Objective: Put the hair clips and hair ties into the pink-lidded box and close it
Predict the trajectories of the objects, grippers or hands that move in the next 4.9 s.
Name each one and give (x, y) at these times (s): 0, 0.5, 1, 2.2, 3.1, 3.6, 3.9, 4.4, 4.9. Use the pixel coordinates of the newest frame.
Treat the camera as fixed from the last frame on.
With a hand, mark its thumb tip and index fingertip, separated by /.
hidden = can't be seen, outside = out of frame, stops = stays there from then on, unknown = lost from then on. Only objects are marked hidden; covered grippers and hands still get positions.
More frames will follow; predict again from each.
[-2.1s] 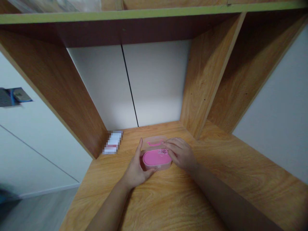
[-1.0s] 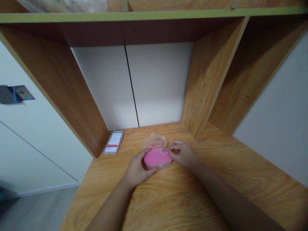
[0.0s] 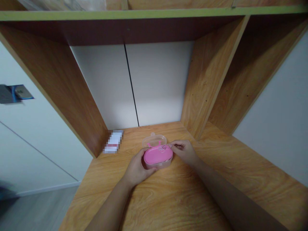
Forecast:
pink oval tray: (158, 155) (164, 146) (184, 134) (193, 135) (189, 134) (178, 141) (165, 141) (162, 142) (162, 142)
bunch of tiny hair ties: (165, 148) (170, 140) (189, 132) (189, 139) (188, 144) stops
right hand: (169, 146)/(167, 149) (174, 138)/(173, 141) (194, 131)/(193, 131) (198, 129)/(199, 127) (195, 129)/(194, 127) (186, 136)/(186, 136) (177, 138)/(175, 136) (175, 145)/(171, 140) (169, 149)/(165, 148)

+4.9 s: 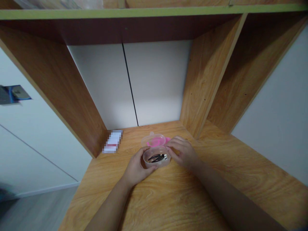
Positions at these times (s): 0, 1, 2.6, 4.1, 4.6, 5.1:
clear oval box with hinged lid: (157, 155) (161, 152) (160, 154) (155, 148) stops
long black hair clip: (158, 158) (158, 160) (166, 168) stops
left hand: (155, 167)/(151, 149) (156, 165)/(148, 144) (151, 161)/(152, 147) (147, 152)/(148, 145) (148, 152)/(147, 144) (150, 155)/(148, 144)
right hand: (168, 148)/(164, 147) (170, 140)/(169, 141) (173, 149)/(168, 149) unknown

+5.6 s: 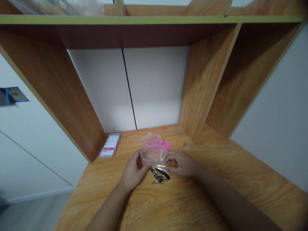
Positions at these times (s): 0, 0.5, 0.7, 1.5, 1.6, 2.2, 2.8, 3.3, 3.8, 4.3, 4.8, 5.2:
silver hair clip: (162, 166) (163, 167) (163, 167) (162, 166) (162, 163) (162, 169) (164, 169) (163, 169) (161, 152) (158, 157) stops
right hand: (169, 168)/(166, 166) (167, 168)/(166, 167) (168, 166)/(167, 168) (166, 163)/(164, 164) (166, 162)/(165, 163) (169, 168)/(169, 169) (168, 175)/(164, 169) (168, 173)/(165, 171) (166, 156)/(163, 153) (165, 156)/(159, 154) (165, 181)/(164, 178) (166, 176)/(165, 173)

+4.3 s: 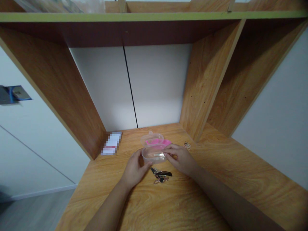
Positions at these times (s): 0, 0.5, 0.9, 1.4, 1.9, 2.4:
long black hair clip: (165, 173) (163, 173) (164, 169) stops
right hand: (166, 154)/(161, 152) (166, 179)/(166, 175) (168, 173)/(166, 171) (167, 171)/(171, 171) (166, 176)/(168, 175) (173, 183)/(172, 175)

